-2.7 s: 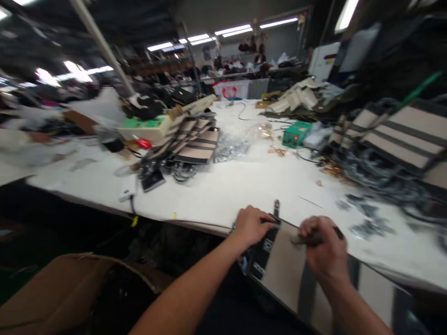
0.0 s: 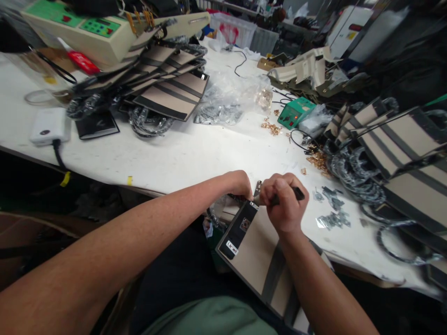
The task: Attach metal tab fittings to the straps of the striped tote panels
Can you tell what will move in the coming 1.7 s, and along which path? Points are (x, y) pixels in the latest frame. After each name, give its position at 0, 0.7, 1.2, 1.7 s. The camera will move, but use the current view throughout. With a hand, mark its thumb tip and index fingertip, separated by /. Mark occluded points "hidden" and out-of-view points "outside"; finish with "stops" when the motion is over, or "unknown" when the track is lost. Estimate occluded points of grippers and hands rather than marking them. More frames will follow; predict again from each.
left hand: (259, 194)/(253, 194) (250, 201)/(248, 200) stops
right hand: (278, 182)/(278, 196) (271, 183)/(274, 196) (282, 186)/(286, 200) (268, 184)/(270, 197)

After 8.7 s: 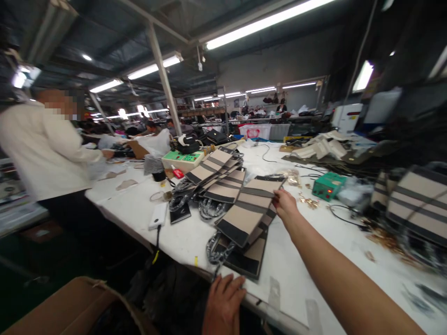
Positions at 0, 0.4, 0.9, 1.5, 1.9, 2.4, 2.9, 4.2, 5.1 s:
grey-handled hand tool: hidden hidden hidden hidden (367, 304) (367, 304) (367, 304) (345, 289) (379, 297)
beige and black striped tote panel: (251, 208) (335, 235) outside outside outside outside outside outside outside
left hand: (238, 299)/(249, 295) (234, 263)/(241, 258) outside (331, 327)/(313, 326) outside outside/(350, 308) (318, 293)/(318, 273) (331, 327)/(330, 310) (330, 327)/(330, 311)
right hand: (274, 189)/(279, 188) (437, 251)/(417, 215) outside outside outside outside outside (348, 295)/(341, 280) (348, 333)/(338, 313)

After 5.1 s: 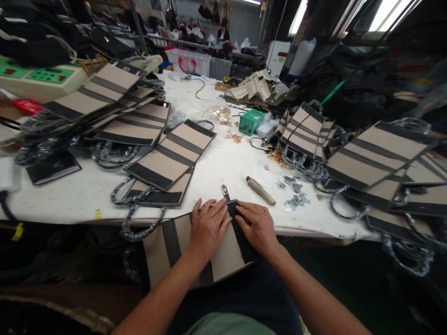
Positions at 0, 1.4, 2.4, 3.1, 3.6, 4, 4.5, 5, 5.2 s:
beige and black striped tote panel: (197, 247) (195, 242) (191, 247) (191, 249) stops
square metal backing plate: hidden hidden (282, 183) (240, 229) stops
right hand: (238, 216)/(235, 208) (240, 216)/(232, 204) (285, 185)/(284, 186) (243, 224)/(239, 225) (240, 227)/(236, 228) (239, 225)/(236, 226) (287, 186)/(286, 185) (285, 188)/(285, 189) (286, 186)/(283, 183)

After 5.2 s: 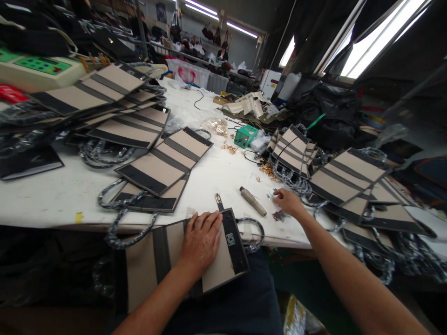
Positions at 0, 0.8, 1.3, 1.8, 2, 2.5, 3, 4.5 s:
grey-handled hand tool: (253, 201) (253, 201) (253, 201) (253, 201) (253, 201) (256, 194) (245, 200) (239, 204)
beige and black striped tote panel: (180, 261) (180, 260) (181, 261) (182, 260) (183, 259) (188, 258) (188, 256) (192, 267)
small rectangular metal tab: (271, 195) (225, 216) stops
left hand: (218, 231)/(224, 217) (219, 232)/(222, 216) (219, 232)/(222, 216) (222, 222)/(225, 217) (222, 220)/(225, 219) (223, 218)/(225, 218) stops
right hand: (276, 198)/(274, 195) (227, 215)/(230, 216) (227, 217)/(230, 221) (230, 219)/(226, 219) (235, 217)/(230, 214) (251, 192)/(248, 186) (251, 181)/(250, 193) (231, 193)/(237, 205)

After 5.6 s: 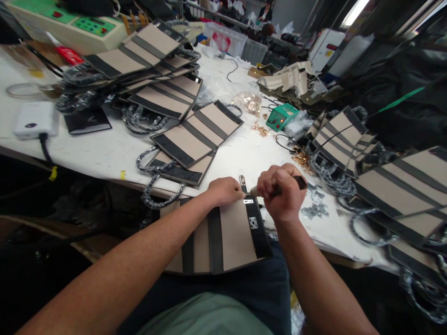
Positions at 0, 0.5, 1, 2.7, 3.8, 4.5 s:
grey-handled hand tool: (278, 187) (260, 193) (279, 193) (276, 188) stops
right hand: (267, 176)/(270, 190) (258, 181)/(261, 194) (266, 182)/(268, 195) (249, 197)/(250, 188) (254, 209)/(252, 196) (258, 219)/(254, 207)

